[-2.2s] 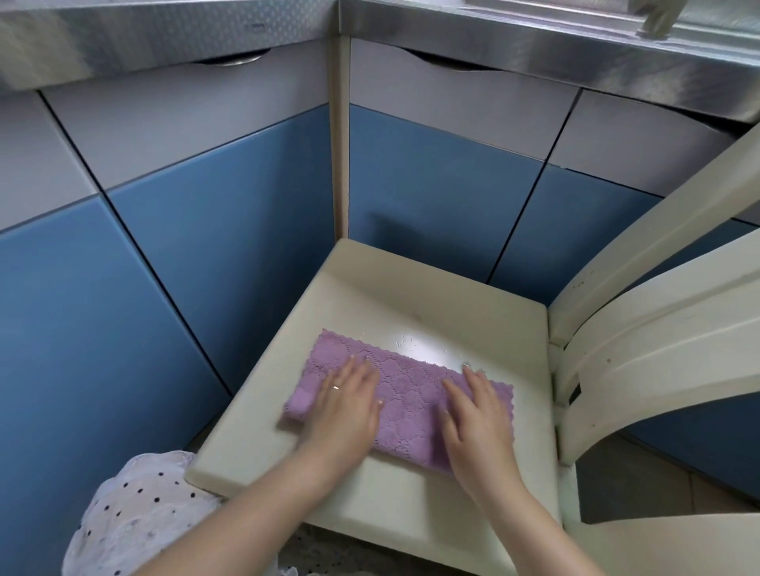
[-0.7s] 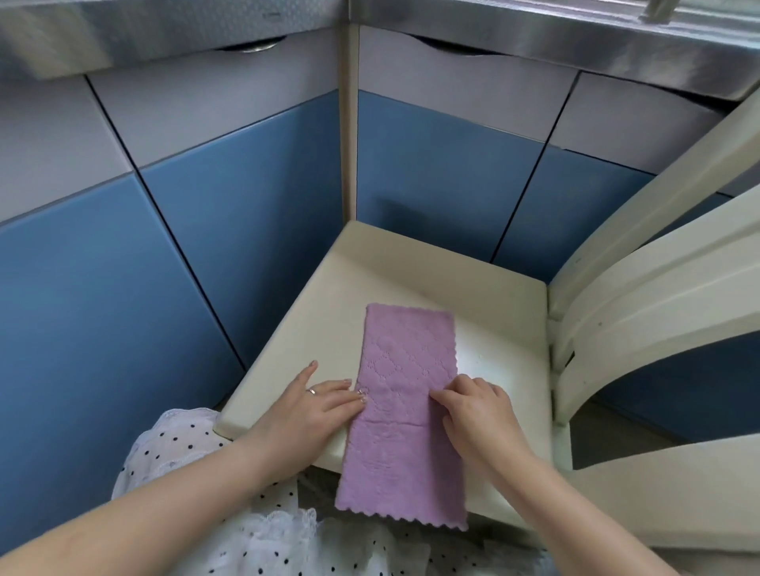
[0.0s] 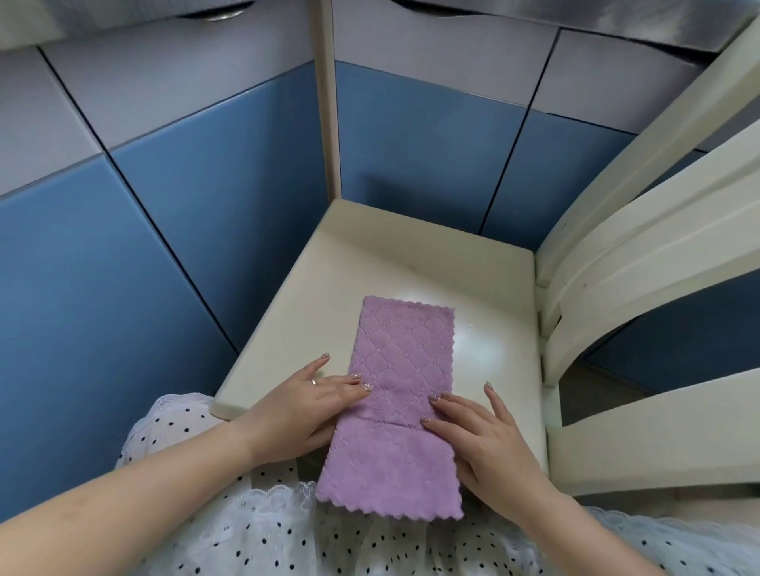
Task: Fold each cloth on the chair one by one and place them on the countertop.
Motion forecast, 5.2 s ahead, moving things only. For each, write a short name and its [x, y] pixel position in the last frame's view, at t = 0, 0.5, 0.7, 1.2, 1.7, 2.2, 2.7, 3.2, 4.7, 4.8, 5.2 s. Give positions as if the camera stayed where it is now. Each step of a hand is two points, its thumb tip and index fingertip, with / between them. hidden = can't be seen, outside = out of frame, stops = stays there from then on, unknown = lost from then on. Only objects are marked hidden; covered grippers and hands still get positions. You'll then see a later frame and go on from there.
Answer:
purple quilted cloth: [398, 406] [405, 351] [400, 350] [400, 350] [400, 350] [393, 350] [386, 341] [306, 223] outside outside outside
left hand: [344, 419]/[367, 390] [356, 351]/[358, 357] [353, 343]/[353, 355] [351, 323]/[348, 314] [388, 340]/[373, 303] [354, 355]/[341, 315] [353, 331]/[357, 303] [260, 239]/[260, 193] outside outside outside
right hand: [439, 449]/[424, 421] [443, 351]/[447, 373] [440, 343]/[454, 367] [461, 331]/[464, 321] [409, 348]/[423, 313] [415, 359]/[432, 322] [420, 330]/[414, 309] [356, 217]/[335, 173] outside outside outside

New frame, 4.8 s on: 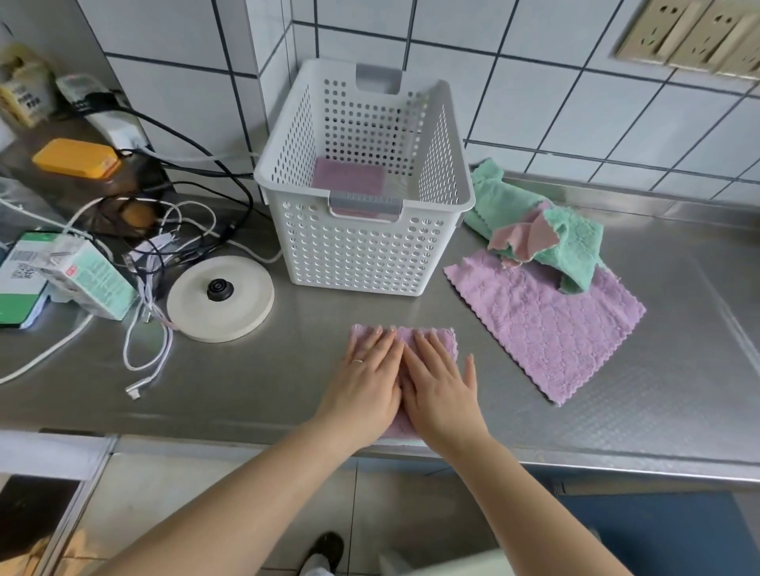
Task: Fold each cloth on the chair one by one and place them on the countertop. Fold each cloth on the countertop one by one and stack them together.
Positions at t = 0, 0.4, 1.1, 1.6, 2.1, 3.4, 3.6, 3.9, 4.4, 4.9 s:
purple quilted cloth: [404, 378] [404, 382] [391, 380] [357, 309] [378, 69] [358, 158] [362, 159] [361, 164] [359, 162] [345, 166]
stack of folded purple and green cloths: [401, 442] [401, 442] [384, 442] [348, 397] [372, 143] [360, 193] [362, 191] [362, 197] [361, 192] [356, 193]
left hand: [395, 380]/[393, 355] [383, 372]/[363, 327] [354, 370]/[361, 367] [284, 302]/[307, 284] [316, 67]/[316, 77] [337, 157]/[315, 146] [346, 151]/[341, 127] [357, 163]/[342, 144] [356, 160]/[343, 141] [409, 69]/[405, 45]
right hand: [405, 374]/[397, 346] [417, 374]/[442, 340] [422, 384]/[420, 398] [404, 309]/[422, 317] [441, 73]/[431, 101] [384, 172]/[380, 178] [383, 168]/[378, 176] [367, 168]/[377, 177] [370, 159]/[383, 167] [440, 91]/[461, 70]

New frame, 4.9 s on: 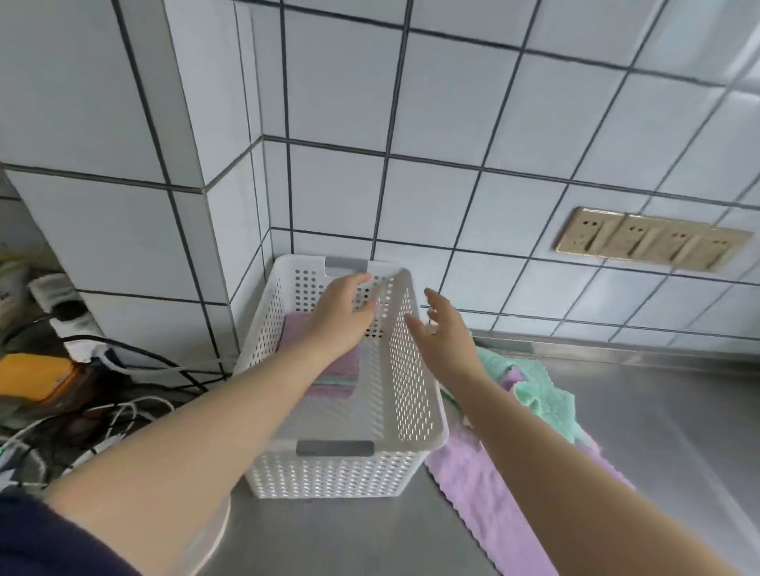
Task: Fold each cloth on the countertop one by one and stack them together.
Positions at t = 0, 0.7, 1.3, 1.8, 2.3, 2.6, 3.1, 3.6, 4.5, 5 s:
mint green cloth with pink backing: [546, 401] [541, 420] [512, 411] [506, 412] [523, 334] [561, 357] [625, 431] [675, 404] [636, 558] [610, 531]
left hand: [377, 297]/[372, 271] [538, 449]/[540, 418] [502, 446]/[501, 409] [515, 394]/[507, 385] [523, 356]/[532, 337] [592, 422]/[583, 404] [699, 470]/[669, 463] [743, 482]/[744, 470] outside [612, 560]/[595, 520]
right hand: [407, 314]/[426, 287] [595, 474]/[602, 445] [534, 436]/[515, 416] [578, 368]/[572, 373] [685, 339]/[673, 346] outside outside outside outside outside

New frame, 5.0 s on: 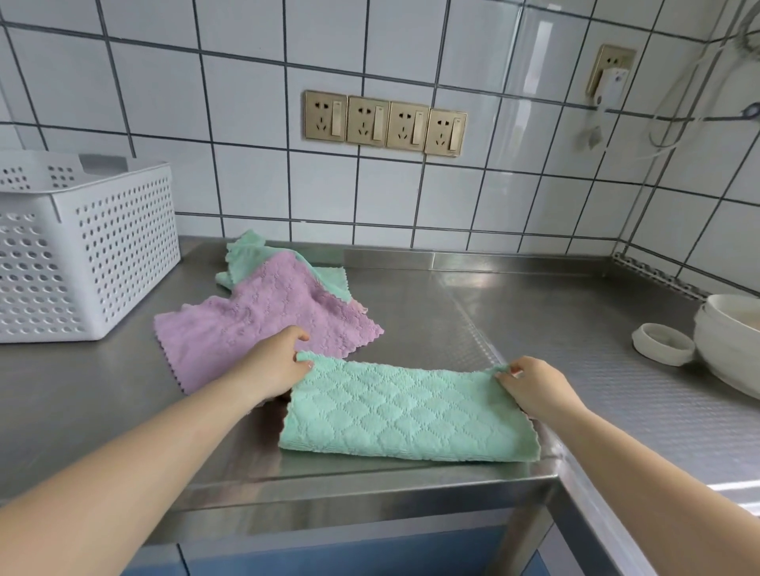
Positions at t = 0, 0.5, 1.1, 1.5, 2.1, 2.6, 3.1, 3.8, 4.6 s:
mint green cloth with pink backing: [406, 411] [405, 415] [407, 417] [390, 418] [442, 459] [442, 465] [446, 383] [435, 388] [435, 391]
left hand: [312, 360]/[307, 334] [381, 399]/[384, 364] [371, 410]/[371, 375] [354, 511]/[387, 490] [376, 398]/[397, 404] [385, 505]/[439, 446] [404, 375]/[397, 391] [397, 375]/[398, 360] [396, 353]/[392, 351]
right hand: [500, 370]/[508, 373] [389, 400]/[391, 376] [447, 396]/[460, 377] [405, 377]/[393, 376] [474, 419]/[484, 419] [517, 513]/[462, 431] [489, 382]/[486, 390] [467, 363]/[481, 387] [457, 351]/[455, 346]

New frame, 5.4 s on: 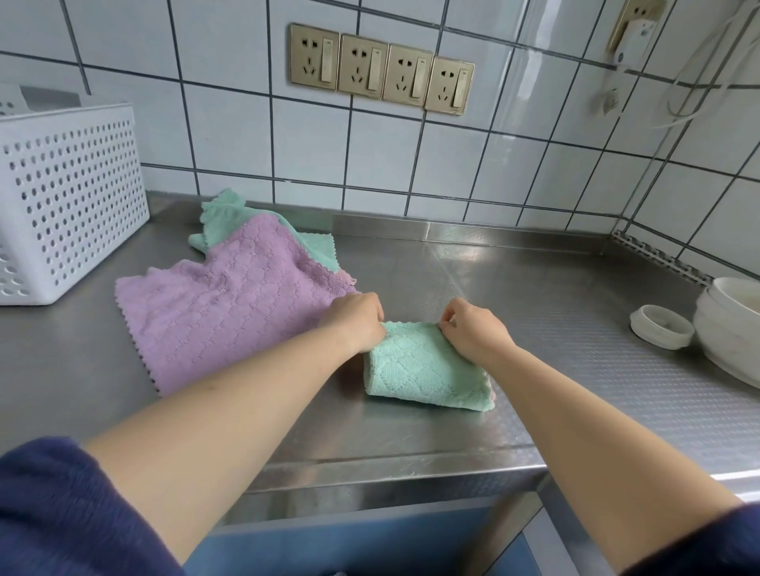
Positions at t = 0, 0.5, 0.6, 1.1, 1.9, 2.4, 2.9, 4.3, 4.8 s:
mint green cloth with pink backing: [425, 366] [422, 372] [425, 373] [424, 373] [194, 351] outside outside outside outside
purple cloth with grey backing: [232, 303] [232, 303] [232, 303] [232, 303] [232, 303] [232, 303] [232, 303] [312, 215] [300, 188]
left hand: [377, 323]/[382, 321] [422, 355]/[421, 321] [423, 354]/[415, 319] [394, 357]/[373, 326] [187, 342]/[196, 302] outside outside [213, 131]/[221, 133] [189, 67]/[199, 66]
right hand: [445, 319]/[446, 322] [422, 335]/[411, 322] [427, 343]/[423, 328] [453, 350]/[464, 327] [296, 337]/[299, 312] outside/[20, 323] outside/[20, 319] [391, 171]/[384, 171] [433, 121]/[427, 124]

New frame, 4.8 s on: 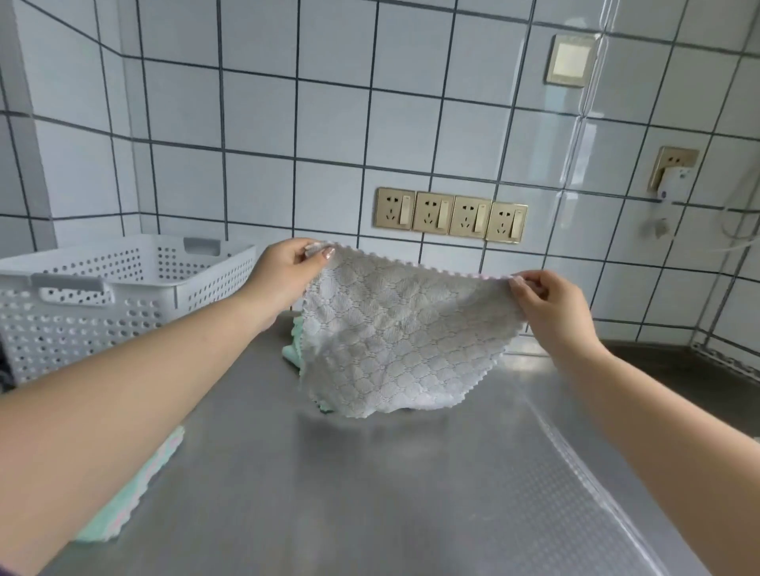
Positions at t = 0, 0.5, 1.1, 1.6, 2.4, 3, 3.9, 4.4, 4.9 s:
purple cloth with grey backing: [404, 333] [392, 537] [394, 536] [394, 523] [386, 529] [382, 531] outside outside [368, 482]
left hand: [331, 249]/[334, 245] [280, 514]/[280, 524] [287, 472]/[289, 473] [299, 459]/[299, 442] [343, 512]/[324, 458] outside [296, 522]/[312, 532] outside [336, 494]/[288, 419]
right hand: [513, 278]/[507, 279] [529, 507]/[529, 524] [495, 473]/[489, 470] [481, 464]/[477, 459] [418, 519]/[436, 471] [412, 512]/[381, 492] [442, 572]/[411, 570] outside [411, 465]/[435, 492]

